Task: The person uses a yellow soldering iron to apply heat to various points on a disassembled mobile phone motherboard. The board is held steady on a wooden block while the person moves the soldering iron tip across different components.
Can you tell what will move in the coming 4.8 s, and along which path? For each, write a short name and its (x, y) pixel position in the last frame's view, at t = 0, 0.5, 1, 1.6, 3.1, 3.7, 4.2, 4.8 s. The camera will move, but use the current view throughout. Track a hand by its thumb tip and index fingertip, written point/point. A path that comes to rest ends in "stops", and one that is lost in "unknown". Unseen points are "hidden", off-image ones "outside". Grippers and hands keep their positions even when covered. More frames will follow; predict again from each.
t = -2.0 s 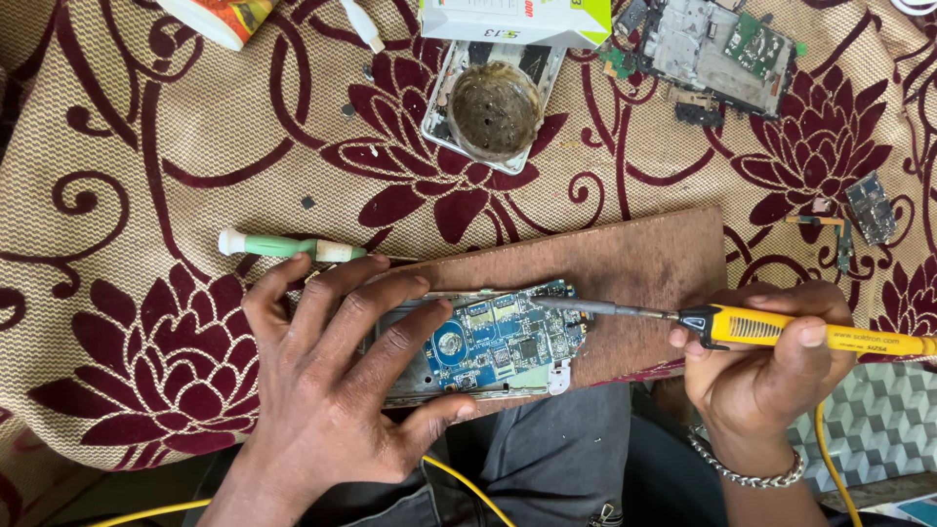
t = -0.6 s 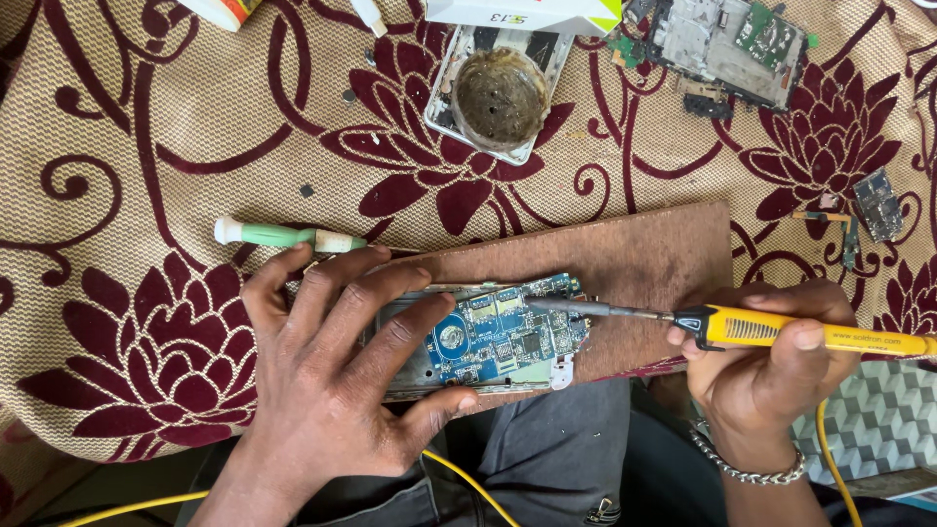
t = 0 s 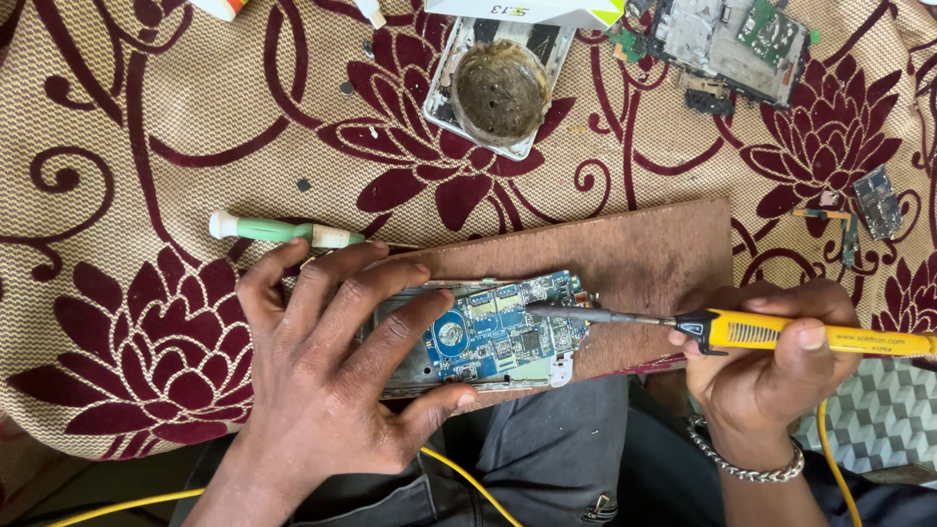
right hand: (818, 331)/(761, 324) (817, 333)/(762, 322) (812, 330)/(757, 324) (810, 332)/(754, 320) (804, 349)/(742, 315) (824, 328)/(764, 314) stops

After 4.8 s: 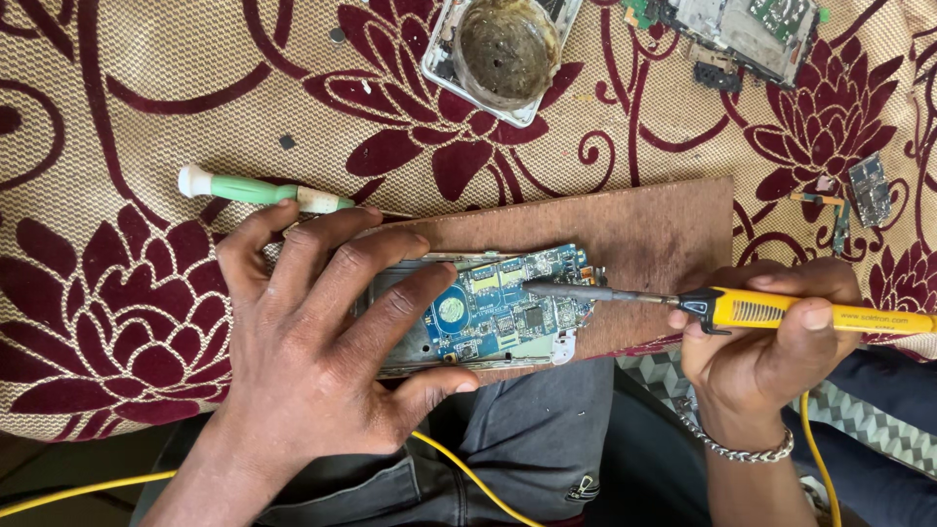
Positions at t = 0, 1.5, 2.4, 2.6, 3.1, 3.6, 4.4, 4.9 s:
right hand: (829, 313)/(766, 306) (825, 308)/(771, 303) (824, 299)/(771, 298) (823, 301)/(769, 299) (819, 297)/(770, 297) (807, 306)/(778, 292) (829, 301)/(774, 300) (835, 304)/(773, 307)

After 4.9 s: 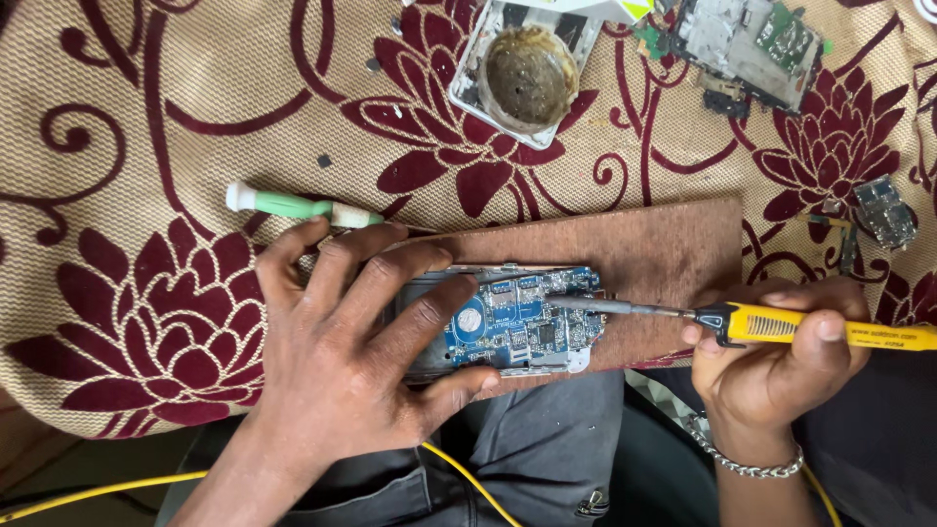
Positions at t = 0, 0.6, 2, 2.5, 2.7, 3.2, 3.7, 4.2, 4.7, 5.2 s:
yellow soldering iron: (754, 324) (746, 330) (715, 315) (738, 333) (780, 322) (738, 321) (721, 320) (721, 328) (726, 334) (728, 336)
blue phone motherboard: (523, 318) (523, 329) (540, 360) (542, 378) (549, 368) (549, 342) (546, 334) (540, 333) stops
left hand: (505, 390)/(461, 302) (501, 399)/(465, 308) (500, 423)/(471, 330) (498, 432)/(478, 347) (499, 411)/(485, 333) (488, 384)/(485, 307) (492, 383)/(485, 301) (490, 377)/(480, 295) stops
right hand: (839, 316)/(780, 319) (822, 326)/(766, 333) (773, 304)/(747, 304) (822, 330)/(757, 317) (878, 327)/(801, 311) (839, 314)/(768, 301) (826, 326)/(756, 305) (819, 333)/(764, 309) (833, 348)/(762, 314) (826, 339)/(769, 321)

